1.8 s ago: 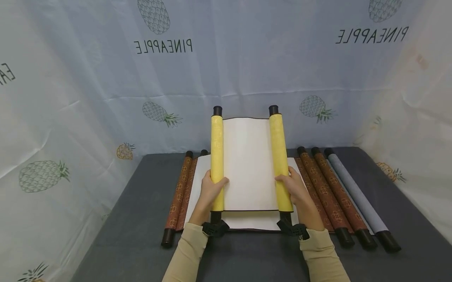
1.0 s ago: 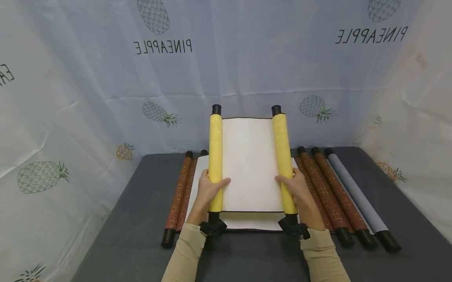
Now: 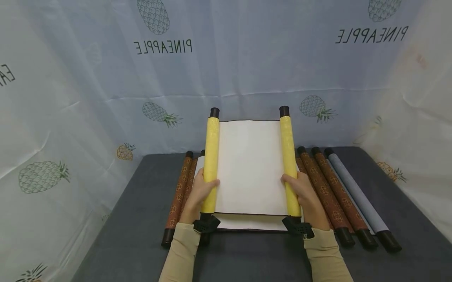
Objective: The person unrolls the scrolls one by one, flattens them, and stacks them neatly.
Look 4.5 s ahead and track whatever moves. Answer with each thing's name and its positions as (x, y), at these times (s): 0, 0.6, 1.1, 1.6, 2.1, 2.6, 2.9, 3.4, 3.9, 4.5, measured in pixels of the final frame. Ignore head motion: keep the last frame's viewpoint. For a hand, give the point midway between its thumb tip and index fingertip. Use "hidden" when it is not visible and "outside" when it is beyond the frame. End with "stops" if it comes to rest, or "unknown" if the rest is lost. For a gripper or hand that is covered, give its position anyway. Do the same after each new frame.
left hand: (213, 175) (211, 173) (210, 178) (203, 175) (206, 173) (203, 174) (203, 174) (199, 174) (200, 175) (196, 175)
right hand: (286, 180) (287, 173) (290, 172) (291, 171) (289, 173) (296, 175) (298, 173) (298, 174) (296, 175) (300, 174)

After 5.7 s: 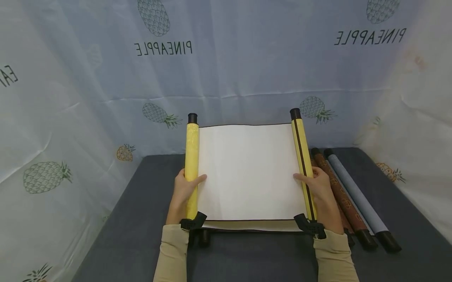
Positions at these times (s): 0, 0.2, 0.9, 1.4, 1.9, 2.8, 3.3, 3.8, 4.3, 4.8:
left hand: (196, 174) (197, 174) (191, 176) (192, 177) (187, 174) (187, 175) (180, 175) (178, 173) (182, 178) (177, 175)
right hand: (304, 173) (304, 173) (306, 175) (308, 173) (313, 173) (314, 172) (315, 171) (317, 171) (321, 172) (322, 172)

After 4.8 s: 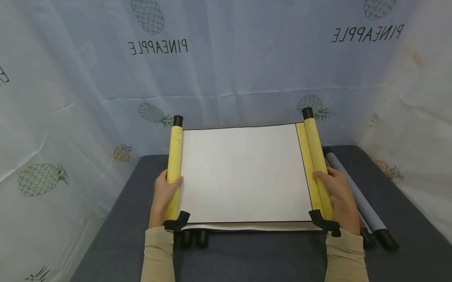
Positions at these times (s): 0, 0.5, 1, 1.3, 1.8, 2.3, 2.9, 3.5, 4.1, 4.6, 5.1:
yellow scroll with white paper: (246, 173) (245, 174) (246, 174) (245, 173) (245, 174) (243, 173) (243, 174) (241, 174) (239, 176) (236, 183) (235, 187)
left hand: (174, 175) (175, 176) (173, 176) (169, 173) (165, 171) (165, 172) (166, 177) (156, 172) (159, 171) (159, 177) (162, 181)
right hand: (319, 171) (320, 171) (321, 170) (322, 170) (322, 171) (322, 171) (322, 171) (324, 171) (321, 172) (315, 179) (313, 185)

